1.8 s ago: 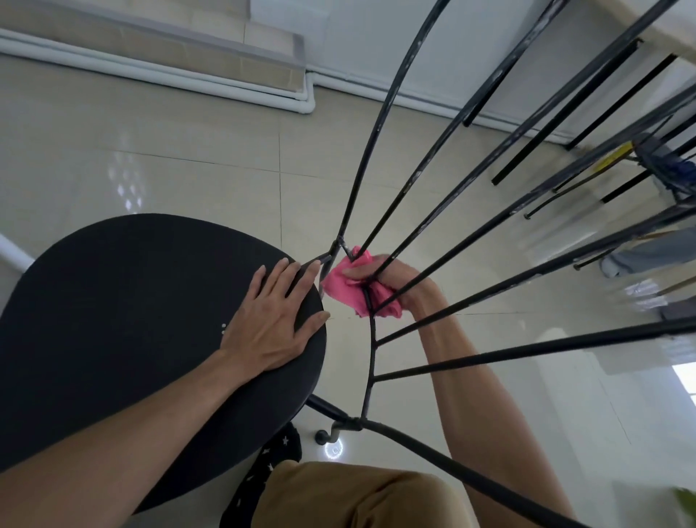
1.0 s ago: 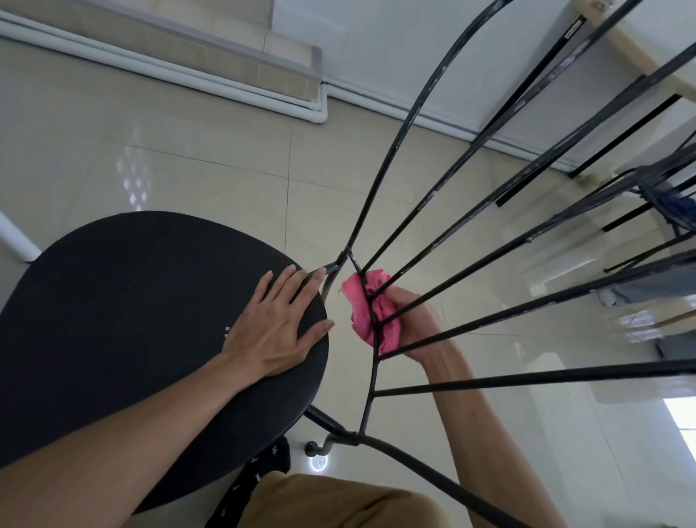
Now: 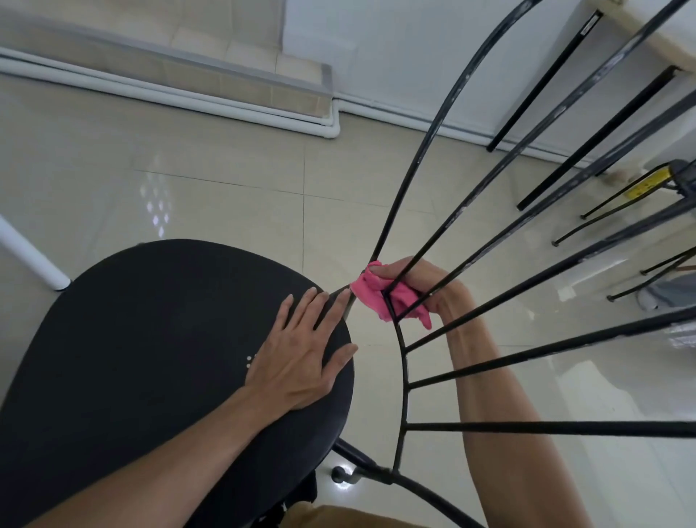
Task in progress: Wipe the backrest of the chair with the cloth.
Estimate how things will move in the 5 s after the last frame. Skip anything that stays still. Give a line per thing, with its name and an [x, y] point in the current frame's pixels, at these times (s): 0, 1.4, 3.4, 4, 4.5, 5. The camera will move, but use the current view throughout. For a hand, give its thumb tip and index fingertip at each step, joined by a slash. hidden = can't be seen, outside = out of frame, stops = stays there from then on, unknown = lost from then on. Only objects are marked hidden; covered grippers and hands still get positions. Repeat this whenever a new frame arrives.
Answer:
pink cloth: [386, 296] [386, 302] [358, 299] [408, 326] [389, 306] [402, 368]
right hand: [371, 275]/[374, 280] [381, 271]/[381, 287] [362, 314]/[364, 292] [427, 291]/[378, 309] [383, 270]/[371, 294] [405, 336]/[389, 362]

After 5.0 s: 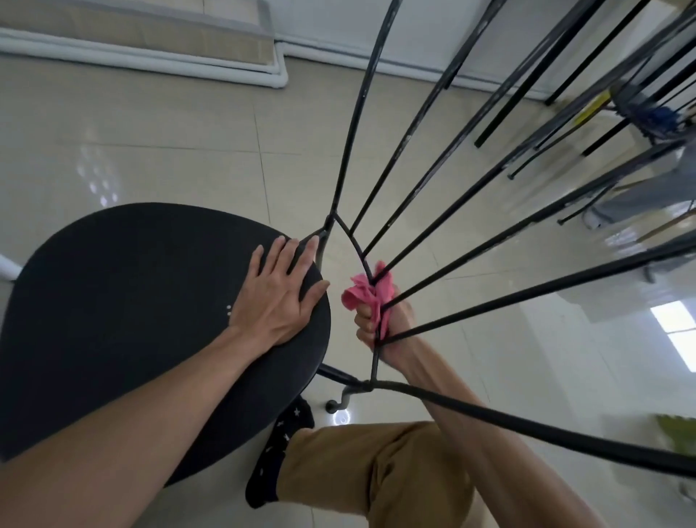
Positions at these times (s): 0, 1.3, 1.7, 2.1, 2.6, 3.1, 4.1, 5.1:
pink cloth: [371, 295] hidden hidden hidden outside outside outside hidden
left hand: [322, 278]/[310, 238] [323, 284]/[312, 241] [323, 281]/[313, 240] [517, 303]/[514, 285] [542, 279]/[540, 318] [536, 277]/[527, 303] [543, 280]/[520, 303] unknown

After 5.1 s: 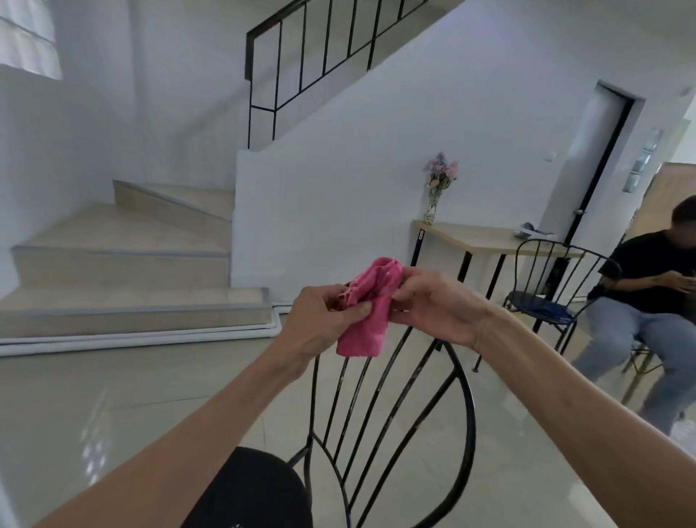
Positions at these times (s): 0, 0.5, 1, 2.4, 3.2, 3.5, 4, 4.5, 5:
pink cloth: [370, 307] [352, 315] [321, 296] [364, 298] [332, 348] [325, 391] [316, 424] [329, 331] [377, 289]
left hand: [373, 304]/[371, 295] [347, 282]/[348, 286] [320, 279]/[323, 275] [365, 275]/[370, 287] [325, 327]/[328, 324] [321, 379]/[320, 380] [321, 420]/[317, 423] [331, 321]/[333, 327] [365, 294]/[377, 292]
right hand: [385, 299]/[362, 291] [364, 292]/[359, 288] [402, 281]/[402, 278] [395, 290]/[387, 303] [388, 292]/[375, 296] [387, 294]/[379, 300] [388, 292]/[374, 293] [388, 290]/[373, 291] [388, 291]/[382, 304]

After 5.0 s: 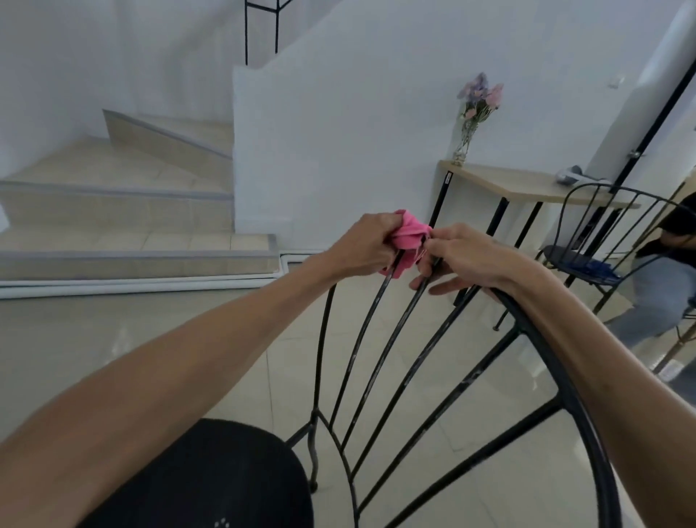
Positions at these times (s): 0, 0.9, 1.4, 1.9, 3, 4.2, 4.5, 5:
pink cloth: [407, 240] [348, 277] [320, 393] [327, 311] [356, 366] [326, 390] [348, 318] [436, 268]
left hand: [389, 246]/[407, 243] [353, 272]/[350, 279] [331, 399]/[325, 402] [334, 310]/[344, 316] [365, 359]/[373, 372] [332, 394]/[342, 392] [360, 323]/[374, 320] [445, 270]/[451, 290]
right hand: [426, 244]/[416, 263] [425, 243]/[408, 249] [425, 243]/[408, 250] [426, 242]/[410, 249] [429, 236]/[424, 260] [430, 240]/[424, 261] [451, 229]/[445, 257] [470, 259]/[445, 275]

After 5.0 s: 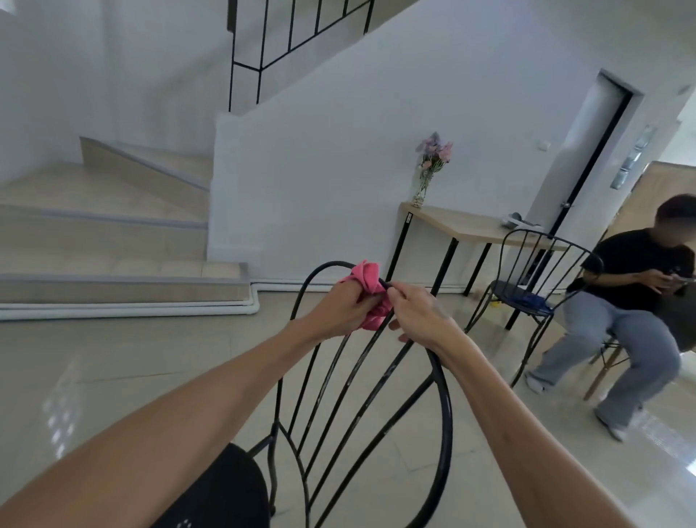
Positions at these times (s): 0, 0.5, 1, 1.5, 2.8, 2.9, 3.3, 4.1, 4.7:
pink cloth: [371, 293] [348, 345] [308, 440] [302, 443] [378, 314] [385, 312] [382, 318] [308, 470] [303, 463]
left hand: [378, 294]/[381, 309] [358, 333]/[364, 347] [319, 439]/[316, 452] [308, 454]/[307, 460] [389, 298]/[401, 322] [394, 299]/[403, 327] [391, 312]/[394, 335] [317, 472]/[312, 486] [289, 483]/[297, 479]
right hand: [391, 286]/[377, 298] [393, 289]/[383, 299] [390, 288]/[377, 286] [391, 289]/[381, 283] [410, 297]/[394, 308] [411, 297]/[395, 302] [408, 299]/[391, 298] [410, 300]/[397, 291] [410, 301]/[401, 289]

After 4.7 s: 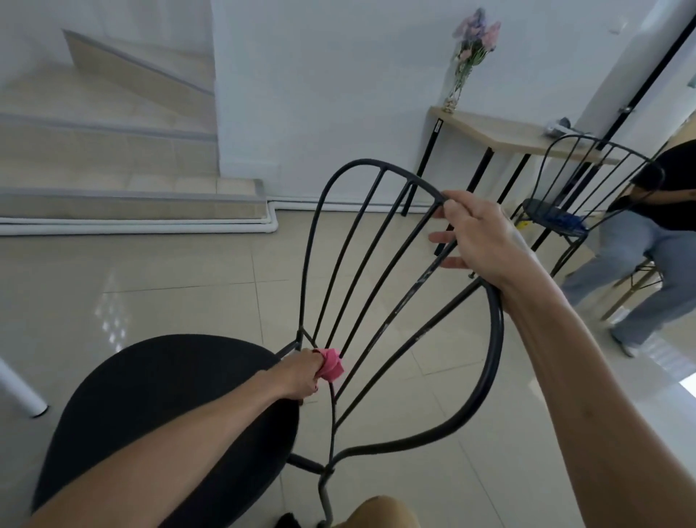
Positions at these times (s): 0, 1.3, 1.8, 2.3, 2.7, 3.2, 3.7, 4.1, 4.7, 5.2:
pink cloth: [328, 364] [413, 294] [343, 393] [346, 397] [392, 285] [451, 309] [353, 407] [334, 420] [375, 444] [510, 345]
left hand: [316, 380]/[323, 377] [424, 282]/[429, 292] [349, 395]/[349, 399] [359, 397]/[356, 398] [398, 279]/[417, 271] [470, 284]/[473, 320] [362, 405]/[368, 418] [352, 419]/[351, 430] [390, 446]/[410, 466] [507, 298]/[537, 332]
right hand: [453, 197]/[441, 187] [471, 216]/[443, 222] [473, 221]/[437, 225] [474, 219]/[440, 227] [481, 211]/[464, 257] [475, 226]/[455, 211] [472, 232]/[449, 231] [473, 235]/[458, 214] [473, 232]/[445, 234] [456, 251]/[446, 263]

